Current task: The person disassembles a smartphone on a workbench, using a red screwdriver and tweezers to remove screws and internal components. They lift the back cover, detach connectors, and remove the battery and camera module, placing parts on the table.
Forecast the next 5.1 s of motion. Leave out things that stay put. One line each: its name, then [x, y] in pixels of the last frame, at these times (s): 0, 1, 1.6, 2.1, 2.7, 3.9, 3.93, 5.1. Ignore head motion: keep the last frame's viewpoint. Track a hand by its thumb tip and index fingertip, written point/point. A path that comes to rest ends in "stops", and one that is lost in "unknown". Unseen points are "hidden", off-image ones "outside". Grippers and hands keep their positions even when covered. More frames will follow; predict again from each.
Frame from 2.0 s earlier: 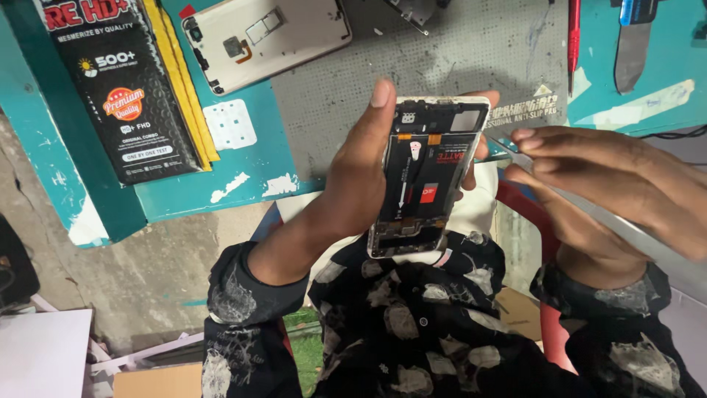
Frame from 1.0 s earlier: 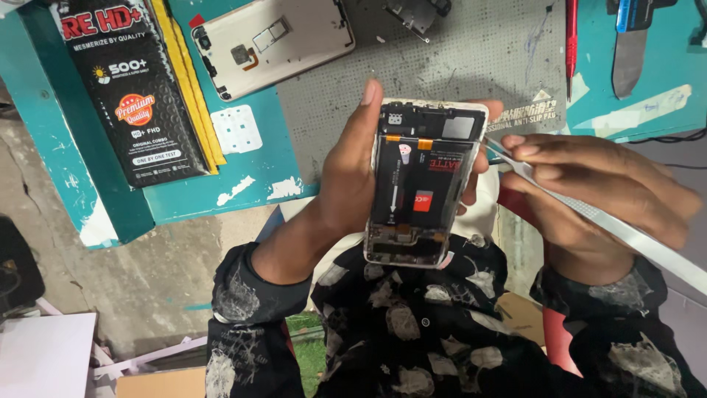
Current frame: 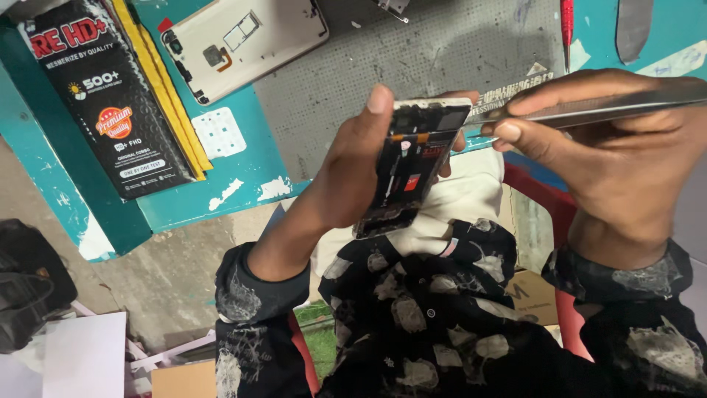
opened smartphone: [411, 168] [411, 178] [414, 174] [417, 166] [449, 139] [426, 175] [426, 175] [422, 170]
metal tweezers: [597, 109] [622, 112] [606, 106] [601, 35] [524, 15] stops
black speaker module: [429, 118] [431, 120] [435, 113] [447, 106] hidden [462, 116] [461, 116] [460, 105]
left hand: [380, 87]/[463, 100] [370, 77]/[481, 112] [376, 81]/[481, 103] [391, 93]/[482, 96] [421, 137]/[476, 111] [412, 87]/[479, 149] [413, 86]/[479, 147] [398, 79]/[469, 130]
right hand: [512, 120]/[528, 113] [578, 117]/[608, 85] [580, 114]/[627, 86] [574, 62]/[604, 13] [473, 155]/[514, 76] [459, 127]/[484, 98] [457, 125]/[482, 96] [464, 137]/[477, 91]

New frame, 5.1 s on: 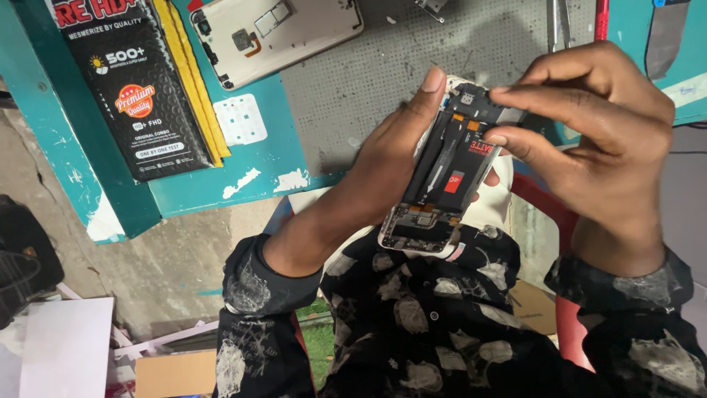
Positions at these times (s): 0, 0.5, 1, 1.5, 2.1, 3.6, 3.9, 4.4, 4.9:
opened smartphone: [444, 169] [446, 167] [452, 164] [444, 164] [455, 163] [456, 165] [455, 159] [455, 145] [454, 147]
black speaker module: [487, 106] [487, 104] [486, 105] [477, 103] [483, 160] [494, 142] [494, 138] [483, 151] [490, 155]
left hand: [429, 76]/[493, 132] [426, 75]/[493, 117] [430, 76]/[501, 124] [422, 76]/[491, 116] [426, 88]/[489, 128] [469, 124]/[504, 109] [460, 169]/[507, 89] [478, 232]/[496, 91] [481, 243]/[498, 97]
right hand: [488, 139]/[506, 93] [492, 131]/[516, 95] [496, 135]/[533, 85] [510, 134]/[536, 90] [530, 206]/[541, 202] [512, 139]/[525, 146] [506, 141]/[521, 152] [497, 157]/[509, 165] [555, 151]/[595, 130]

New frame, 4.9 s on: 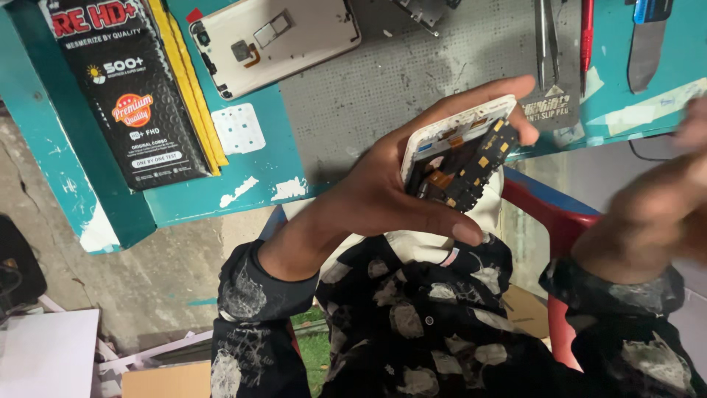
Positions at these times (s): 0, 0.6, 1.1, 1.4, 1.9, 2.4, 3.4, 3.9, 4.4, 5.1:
opened smartphone: [447, 158] [446, 157] [445, 155] [444, 156] [435, 165] [433, 164] [434, 163] [439, 164] stops
metal tweezers: [547, 35] [547, 35] [547, 35] [554, 26] [628, 182] [612, 206] [567, 245] [573, 241] [588, 231] [609, 224]
black speaker module: [482, 166] [486, 165] [495, 167] [490, 169] [458, 156] [445, 156] [454, 144] [462, 147] [470, 155] [475, 153]
left hand: [476, 251]/[488, 110] [467, 252]/[489, 105] [471, 248]/[493, 104] [470, 251]/[494, 103] [435, 218]/[493, 90] [425, 206]/[487, 93] [426, 195]/[490, 84] [428, 207]/[495, 90] [439, 209]/[498, 99] [451, 203]/[499, 91]
right hand: [543, 160]/[580, 141] [578, 50]/[604, 43] [536, 58]/[573, 27] [560, 49]/[570, 30] [594, 176]/[632, 159] [608, 204]/[587, 185] [513, 220]/[534, 209] [515, 209]/[548, 206] [521, 189]/[557, 193] [555, 183]/[568, 150]

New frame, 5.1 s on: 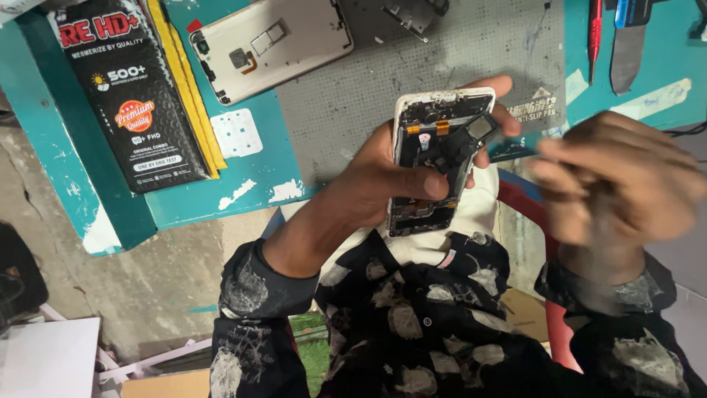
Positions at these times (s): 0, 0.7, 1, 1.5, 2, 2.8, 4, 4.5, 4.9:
opened smartphone: [436, 163] [438, 161] [409, 145] [401, 129] [383, 117] [431, 150] [449, 167] [450, 168] [420, 156]
metal tweezers: [597, 216] [622, 37] [639, 26] [542, 41] [518, 48] [534, 36] stops
black speaker module: [464, 144] [548, 52] [582, 25] [566, 25] [548, 24] stops
left hand: [445, 195]/[491, 91] [398, 137]/[487, 99] [346, 77]/[455, 92] [333, 55]/[436, 53] [332, 51]/[407, 48] [419, 95]/[455, 105] [449, 140]/[479, 125] [439, 127]/[471, 128] [414, 97]/[442, 104]
right hand: [546, 178]/[557, 147] [588, 67]/[595, 65] [613, 50]/[618, 50] [562, 51]/[570, 45] [525, 77]/[538, 32] [507, 83]/[526, 49] [493, 129]/[485, 126] [491, 134]/[496, 100] [495, 101]/[505, 82]

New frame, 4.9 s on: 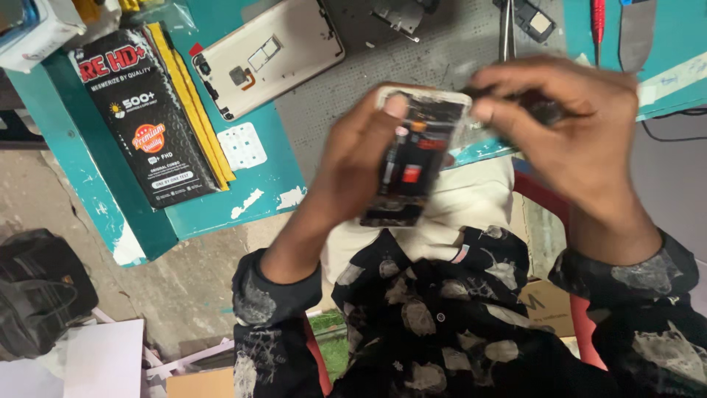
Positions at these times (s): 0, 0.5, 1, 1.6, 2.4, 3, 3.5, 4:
opened smartphone: [413, 157] [348, 136] [373, 117] [364, 115] [376, 108] stops
metal tweezers: [507, 28] [522, 23] [530, 22] [493, 27] stops
tiny metal phone component: [440, 93] [440, 93] [440, 93] [444, 87] [449, 80] [445, 86] [452, 73] [456, 73]
left hand: [396, 101]/[429, 104] [345, 74]/[353, 94] [406, 78]/[400, 59] [411, 154]/[379, 65] [409, 143]/[396, 79] [403, 145]/[387, 95] [408, 142]/[385, 89] [410, 140]/[386, 90]
right hand: [481, 98]/[490, 78] [517, 56]/[535, 49] [536, 52]/[545, 39] [439, 101]/[448, 77] [459, 74]/[471, 72] [457, 93]/[464, 68] [464, 89]/[469, 72] [464, 91]/[463, 73]

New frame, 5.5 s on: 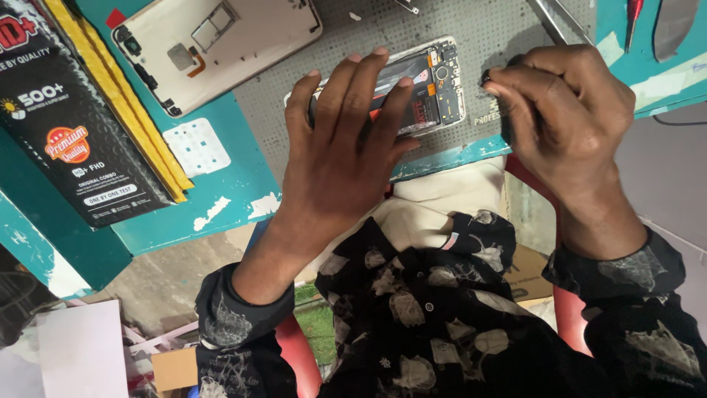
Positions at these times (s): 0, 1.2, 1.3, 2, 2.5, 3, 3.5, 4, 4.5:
tiny metal phone component: [486, 78] [487, 80] [489, 79] [500, 73] [501, 69] [507, 69] [569, 67] [570, 62] [550, 66]
right hand: [490, 85]/[503, 77] [491, 88]/[503, 81] [489, 87]/[505, 80] [511, 72]/[523, 74] [503, 73]/[518, 67] [512, 77]/[529, 63] [558, 63]/[580, 55] [562, 56]/[575, 47] [549, 66]/[562, 63]

